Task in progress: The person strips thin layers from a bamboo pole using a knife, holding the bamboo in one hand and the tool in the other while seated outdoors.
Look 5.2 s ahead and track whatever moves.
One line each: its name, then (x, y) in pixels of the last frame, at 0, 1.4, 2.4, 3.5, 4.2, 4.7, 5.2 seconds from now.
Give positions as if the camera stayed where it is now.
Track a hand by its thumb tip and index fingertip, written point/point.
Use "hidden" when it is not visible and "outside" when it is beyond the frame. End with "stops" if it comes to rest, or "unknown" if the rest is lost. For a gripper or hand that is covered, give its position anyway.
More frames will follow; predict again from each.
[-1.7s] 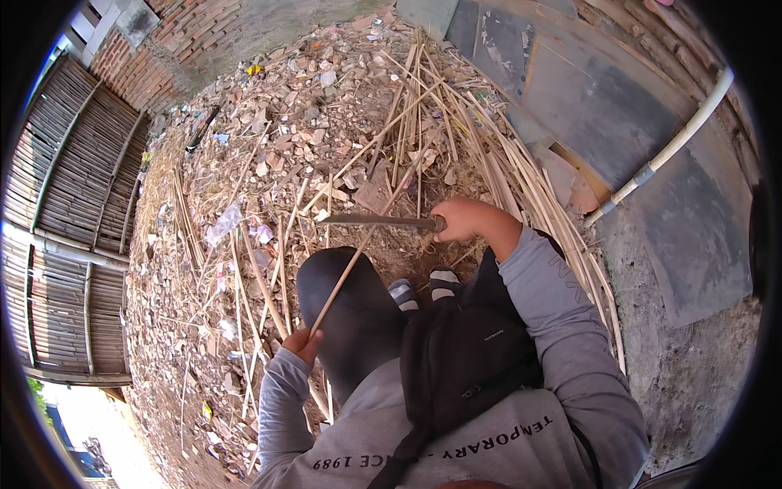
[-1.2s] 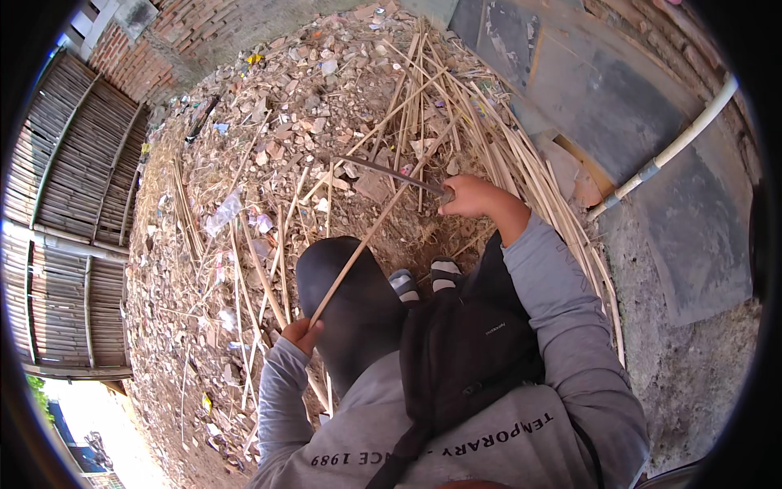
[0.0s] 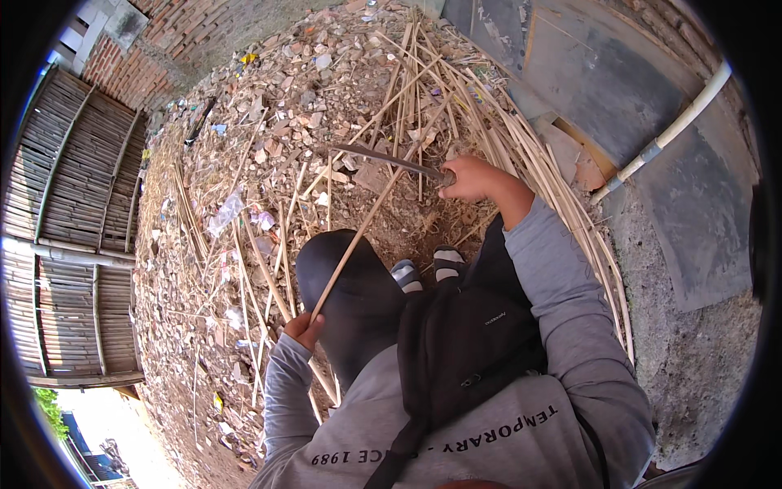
long dark-bladed knife: (393, 160) (393, 156) (393, 156) (392, 156) (399, 149) (417, 148) (418, 159)
thin bamboo strip: (362, 229) (359, 229) (356, 230) (355, 232) (354, 253) (351, 270) (340, 286)
left hand: (322, 318)/(325, 321) (321, 318)/(325, 323) (321, 318)/(324, 324) (320, 319)/(324, 324) (328, 314)/(320, 319) (329, 311)/(320, 321) (322, 318)/(309, 328)
right hand: (443, 196)/(447, 177) (441, 194)/(447, 175) (439, 195)/(450, 180) (438, 196)/(447, 181) (434, 190)/(445, 177) (423, 183)/(427, 172) (430, 190)/(434, 176)

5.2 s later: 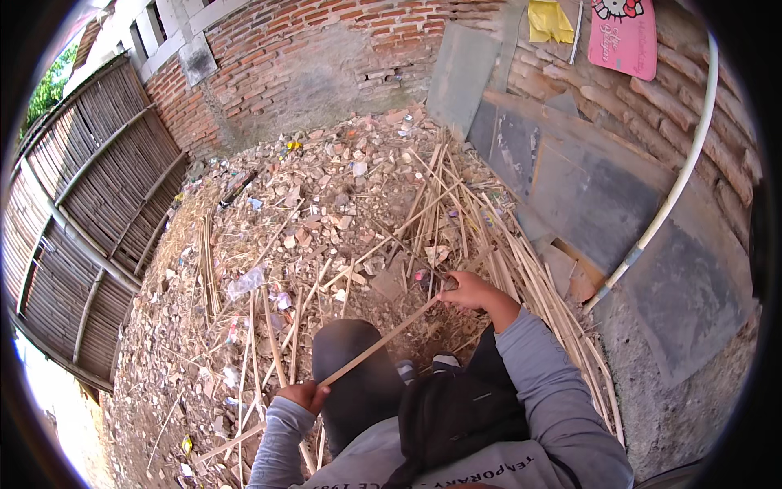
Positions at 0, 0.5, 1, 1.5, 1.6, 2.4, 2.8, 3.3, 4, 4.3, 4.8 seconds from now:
long dark-bladed knife: (433, 271) (417, 255) (413, 264) (415, 264) (416, 257) (413, 266) (416, 258) (427, 251) (401, 291) (423, 265) (415, 268)
thin bamboo strip: (349, 366) (338, 366) (327, 359) (335, 361) (348, 361) (375, 348) (374, 342) (377, 335) (373, 337) stops
left hand: (328, 388)/(313, 396) (311, 390)/(295, 398) (333, 391)/(322, 381) (310, 389)/(295, 375) (307, 400)/(298, 396) (331, 392)/(319, 401) (328, 390)/(320, 400) (326, 388)/(323, 398) (323, 385)/(319, 401) stops
right hand: (439, 298)/(443, 287) (443, 295)/(448, 283) (445, 302)/(449, 286) (450, 299)/(452, 283) (449, 295)/(451, 277) (448, 304)/(451, 291) (447, 301)/(455, 291) (452, 297)/(458, 284) (446, 319)/(447, 303) (450, 305)/(455, 292) (448, 309)/(452, 295)

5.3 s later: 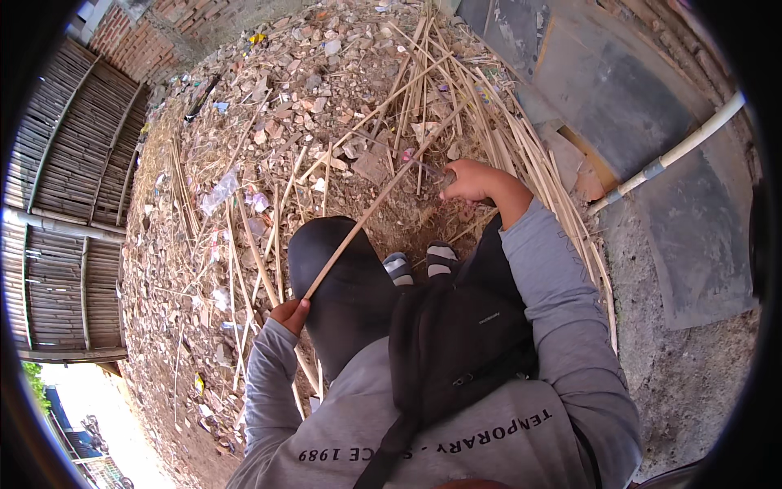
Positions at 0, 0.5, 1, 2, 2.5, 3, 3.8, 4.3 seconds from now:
long dark-bladed knife: (407, 149) (406, 144) (397, 157) (376, 186) (390, 168) (395, 154) (385, 165) (386, 163)

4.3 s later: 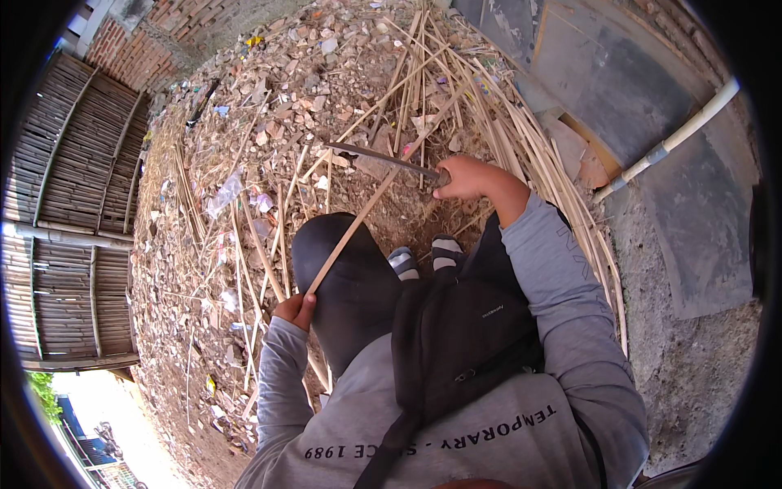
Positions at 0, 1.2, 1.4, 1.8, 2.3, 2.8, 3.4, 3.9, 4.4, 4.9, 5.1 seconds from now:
long dark-bladed knife: (386, 158) (386, 156) (386, 155) (384, 155) (382, 154) (384, 155) (381, 163) (387, 160) (401, 144) (405, 141) (402, 149)
right hand: (437, 197)/(442, 178) (437, 197)/(441, 176) (437, 197)/(441, 177) (437, 196)/(441, 176) (437, 195)/(439, 173) (436, 195)/(441, 174) (435, 191)/(441, 170) (440, 193)/(445, 176) (446, 186)/(451, 171) stops

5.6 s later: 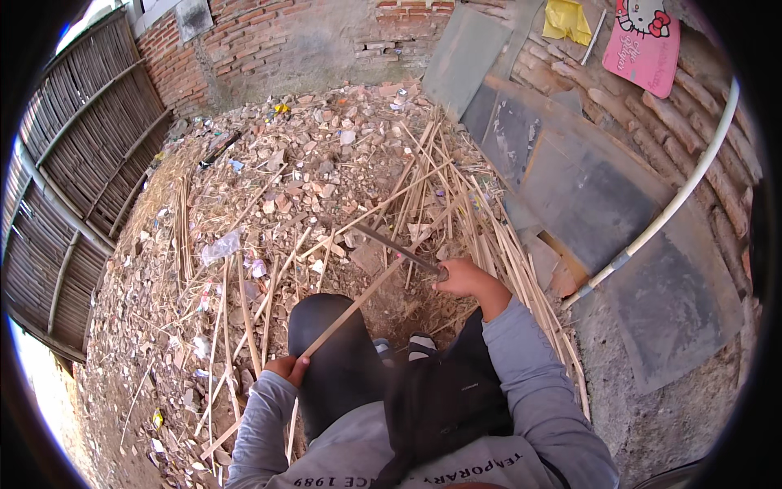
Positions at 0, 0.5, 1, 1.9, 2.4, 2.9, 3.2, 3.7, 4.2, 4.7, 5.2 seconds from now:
long dark-bladed knife: (401, 249) (410, 241) (407, 246) (409, 238) (409, 238) (409, 245) (397, 259) (393, 258) (383, 268) (382, 267) (403, 249)
right hand: (435, 287)/(442, 272) (440, 282)/(447, 269) (441, 284)/(448, 274) (433, 282)/(444, 271) (433, 282)/(443, 272) (440, 287)/(447, 273) (438, 293)/(444, 281) (432, 298)/(437, 283) (429, 302)/(432, 289) (428, 301)/(432, 284) (435, 289)/(442, 275)

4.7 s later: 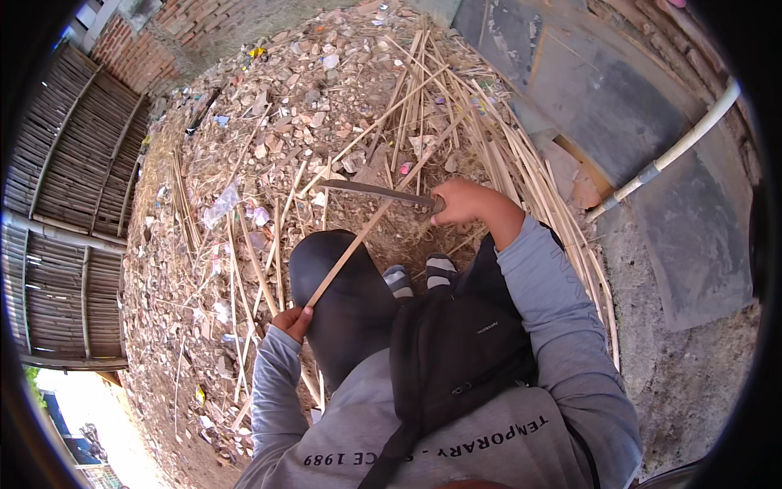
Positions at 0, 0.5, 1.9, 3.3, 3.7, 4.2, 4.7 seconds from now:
long dark-bladed knife: (380, 191) (400, 167) (386, 179) (405, 165) (403, 164) (402, 165) (388, 182)
right hand: (436, 222)/(439, 202) (443, 207)/(449, 190) (437, 216)/(441, 198) (446, 202)/(451, 186) (446, 205)/(452, 192) (444, 206)/(450, 191) (439, 214)/(442, 198)

